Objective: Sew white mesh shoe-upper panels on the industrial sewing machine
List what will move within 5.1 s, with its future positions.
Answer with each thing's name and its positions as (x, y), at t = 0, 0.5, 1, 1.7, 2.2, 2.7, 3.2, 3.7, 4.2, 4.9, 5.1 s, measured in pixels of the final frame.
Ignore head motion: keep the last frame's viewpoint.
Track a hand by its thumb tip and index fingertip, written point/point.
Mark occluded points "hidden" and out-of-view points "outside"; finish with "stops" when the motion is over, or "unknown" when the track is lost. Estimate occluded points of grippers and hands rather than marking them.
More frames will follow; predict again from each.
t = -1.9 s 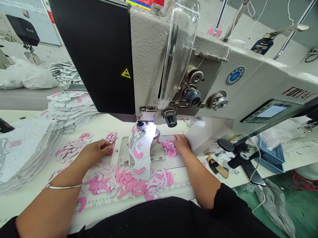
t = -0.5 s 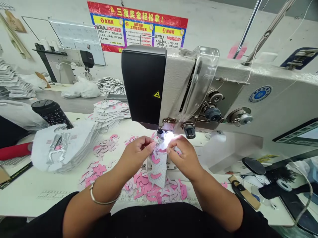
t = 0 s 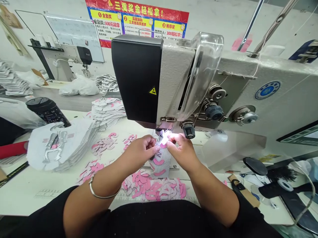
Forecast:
white mesh shoe-upper panel: (160, 157) (161, 160) (158, 158) (157, 152) (159, 150) (160, 148) (159, 148) (161, 148) (167, 145) (167, 143) (167, 142)
curved pink trim piece: (162, 145) (162, 147) (162, 145) (163, 141) (163, 141) (164, 140) (164, 139) hidden hidden hidden hidden
left hand: (159, 147)/(154, 149) (161, 149)/(160, 147) (162, 146)/(158, 149) (162, 140)/(159, 142) (162, 140)/(161, 140) (164, 139)/(163, 137) (162, 140)/(163, 138) (162, 149)/(162, 142) (165, 150)/(167, 142) (161, 149)/(166, 143) (160, 149)/(165, 142)
right hand: (169, 142)/(170, 145) (168, 145)/(170, 146) (170, 145)/(169, 142) (170, 149)/(164, 142) (171, 148)/(166, 142) stops

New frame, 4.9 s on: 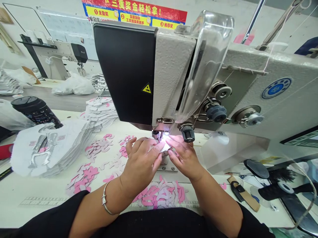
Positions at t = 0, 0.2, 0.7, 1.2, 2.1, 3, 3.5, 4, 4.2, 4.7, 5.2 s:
white mesh shoe-upper panel: (164, 145) (164, 145) (167, 142) (165, 141) (165, 141) (167, 137) hidden hidden hidden hidden hidden
white mesh shoe-upper panel: (40, 148) (40, 148) (40, 148) (40, 148) (40, 148) (32, 140) (16, 144) (37, 168) hidden (172, 174) (176, 155)
left hand: (158, 152)/(164, 145) (158, 151)/(163, 144) (155, 149)/(160, 145) (154, 150)/(161, 144) (153, 145)/(157, 143) (70, 144)/(60, 143) (57, 147)/(49, 154) unknown
right hand: (170, 151)/(166, 142) (169, 151)/(165, 142) (168, 155)/(162, 145) (166, 156)/(161, 145) (166, 155)/(160, 143) (172, 138)/(169, 138) unknown

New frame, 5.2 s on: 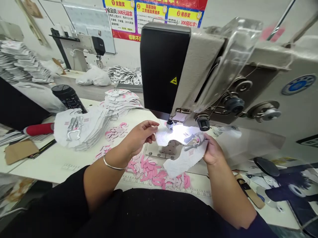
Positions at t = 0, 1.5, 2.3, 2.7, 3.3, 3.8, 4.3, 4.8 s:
white mesh shoe-upper panel: (188, 142) (185, 141) (185, 141) (182, 132) stops
curved pink trim piece: hidden hidden (156, 138) (163, 136) (164, 137) (165, 140) stops
left hand: (157, 129)/(157, 127) (139, 156)/(137, 159) (160, 141)/(156, 142) (166, 134)/(160, 137) (166, 135)/(160, 138) (168, 137)/(162, 136) (169, 136)/(164, 137) (169, 137)/(165, 136)
right hand: (203, 134)/(200, 134) (211, 158)/(212, 164) (173, 146)/(171, 146) (170, 145)/(169, 139) (171, 145)/(166, 142) (174, 146)/(167, 146) stops

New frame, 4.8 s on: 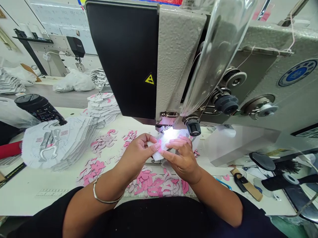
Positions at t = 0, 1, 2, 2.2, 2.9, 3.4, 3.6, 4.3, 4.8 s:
white mesh shoe-upper panel: (173, 139) (170, 137) (168, 137) (168, 137) (168, 137) (192, 141) (195, 142) (198, 145) (196, 148)
curved pink trim piece: (158, 146) (163, 140) (163, 138) (164, 137) (164, 136) hidden hidden hidden hidden
left hand: (160, 143)/(156, 142) (165, 137)/(160, 135) (163, 137)/(161, 133) (165, 137)/(161, 132) (163, 136)/(160, 133) (160, 136)/(157, 135) (160, 136)/(156, 136) (156, 131)/(155, 135) (158, 154)/(154, 158)
right hand: (169, 153)/(161, 153) (172, 146)/(164, 145) (170, 143)/(164, 142) (170, 142)/(164, 140) (172, 143)/(164, 139) (170, 147)/(164, 138) (171, 146)/(164, 138) (169, 146)/(164, 137) (170, 146)/(166, 139)

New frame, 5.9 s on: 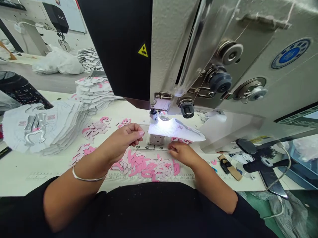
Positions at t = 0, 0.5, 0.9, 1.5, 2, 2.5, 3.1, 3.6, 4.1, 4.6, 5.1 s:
white mesh shoe-upper panel: (175, 130) (175, 130) (175, 130) (175, 130) (175, 130) (165, 129) (163, 129) (162, 129) stops
curved pink trim piece: hidden hidden hidden (156, 157) (150, 129) (155, 127) (155, 128) (156, 128) (157, 126) stops
left hand: (146, 133)/(142, 135) (148, 153)/(146, 154) (149, 155)/(147, 156) (157, 156)/(153, 156) (150, 127)/(147, 130) (156, 125)/(149, 128) (157, 125)/(150, 128) (156, 125)/(150, 129) (158, 125)/(156, 121) stops
right hand: (170, 150)/(169, 147) (163, 159)/(164, 158) (165, 153)/(165, 155) (158, 157)/(161, 160) (164, 146)/(163, 137) (160, 141)/(161, 132) (161, 141)/(159, 133) (161, 141)/(159, 134) (165, 140)/(161, 133) (166, 139)/(161, 131) (167, 136)/(162, 131)

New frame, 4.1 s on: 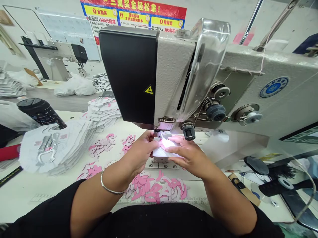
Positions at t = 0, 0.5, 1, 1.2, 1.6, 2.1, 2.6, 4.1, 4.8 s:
curved pink trim piece: (161, 144) (163, 143) (162, 143) (163, 143) (163, 142) hidden hidden (152, 150) (146, 144)
left hand: (163, 143)/(160, 138) (163, 143)/(161, 137) (163, 142)/(160, 138) (163, 143)/(160, 137) (162, 142)/(159, 138) (160, 141)/(158, 138) (161, 140)/(160, 138) (141, 132)/(148, 139) (145, 150)/(140, 150)
right hand: (170, 158)/(165, 151) (171, 157)/(166, 149) (172, 154)/(167, 148) (172, 155)/(167, 148) (171, 154)/(166, 147) (168, 154)/(164, 146) (164, 155)/(163, 143) (177, 154)/(166, 149) (175, 160)/(169, 147)

